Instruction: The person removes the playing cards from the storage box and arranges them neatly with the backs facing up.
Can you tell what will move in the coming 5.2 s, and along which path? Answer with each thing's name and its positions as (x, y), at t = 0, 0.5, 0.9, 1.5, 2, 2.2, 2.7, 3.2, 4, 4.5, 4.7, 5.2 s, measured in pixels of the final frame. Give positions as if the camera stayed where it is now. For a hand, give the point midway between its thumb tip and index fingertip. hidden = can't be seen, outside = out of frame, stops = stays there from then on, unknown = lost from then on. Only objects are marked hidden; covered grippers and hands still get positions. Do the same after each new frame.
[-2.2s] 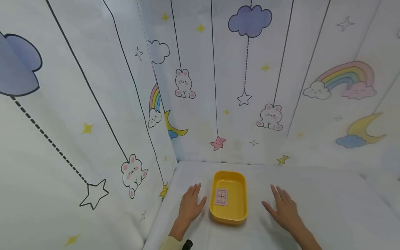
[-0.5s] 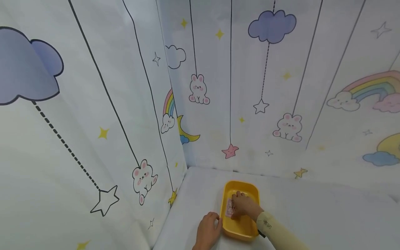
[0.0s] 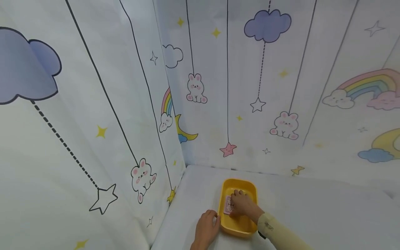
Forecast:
pink-backed playing card: (229, 206) (232, 202) (251, 201) (274, 220) (276, 223) stops
right hand: (233, 208) (235, 205) (251, 204) (276, 223) (277, 227) (277, 227) (273, 214) (244, 201) (234, 209) stops

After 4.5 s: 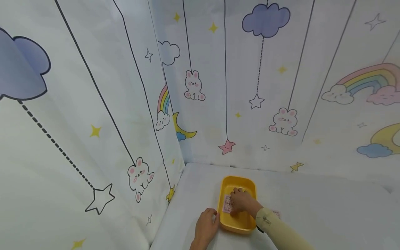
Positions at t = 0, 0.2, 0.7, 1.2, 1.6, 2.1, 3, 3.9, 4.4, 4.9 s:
pink-backed playing card: (229, 203) (229, 203) (231, 201) (264, 198) (288, 213) (291, 223) stops
right hand: (233, 206) (233, 206) (235, 204) (268, 202) (292, 217) (295, 226) (295, 229) (237, 201) (233, 207) (233, 207)

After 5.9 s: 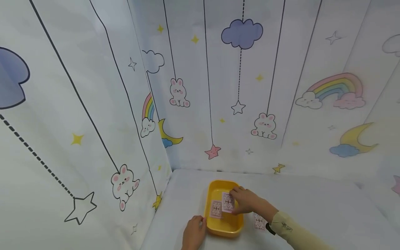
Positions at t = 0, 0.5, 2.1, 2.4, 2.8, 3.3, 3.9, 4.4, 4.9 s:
pink-backed playing card: (228, 203) (261, 206) (289, 226) stops
right hand: (232, 205) (265, 209) (293, 230) (293, 230) (290, 224) (245, 199) (223, 206) (220, 212) (220, 211)

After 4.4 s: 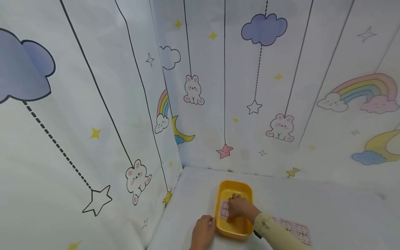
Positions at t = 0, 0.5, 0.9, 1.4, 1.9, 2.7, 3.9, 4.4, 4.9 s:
pink-backed playing card: (226, 210) (225, 210) (225, 210) (228, 205) (264, 206) (316, 233) (321, 238) stops
right hand: (230, 213) (230, 213) (231, 212) (233, 208) (268, 210) (321, 238) (325, 244) (319, 232) (261, 203)

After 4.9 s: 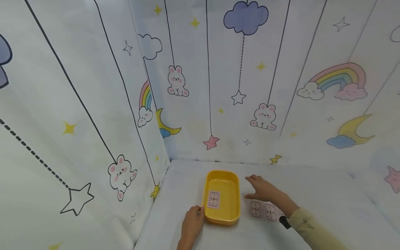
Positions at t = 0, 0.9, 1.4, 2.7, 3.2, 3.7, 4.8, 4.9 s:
pink-backed playing card: (214, 199) (214, 199) (214, 200) (213, 192) (216, 191) hidden (316, 220) (316, 221)
right hand: (247, 190) (219, 200) (219, 200) (216, 200) (224, 193) (266, 192) (329, 237) (330, 238)

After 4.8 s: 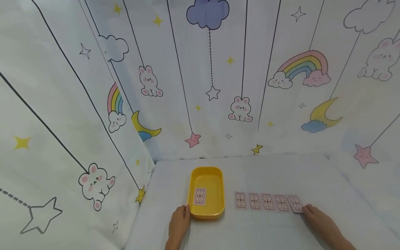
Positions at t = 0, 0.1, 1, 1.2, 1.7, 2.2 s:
right hand: (308, 218) (309, 219) (228, 183) (209, 189) (204, 197) (203, 196)

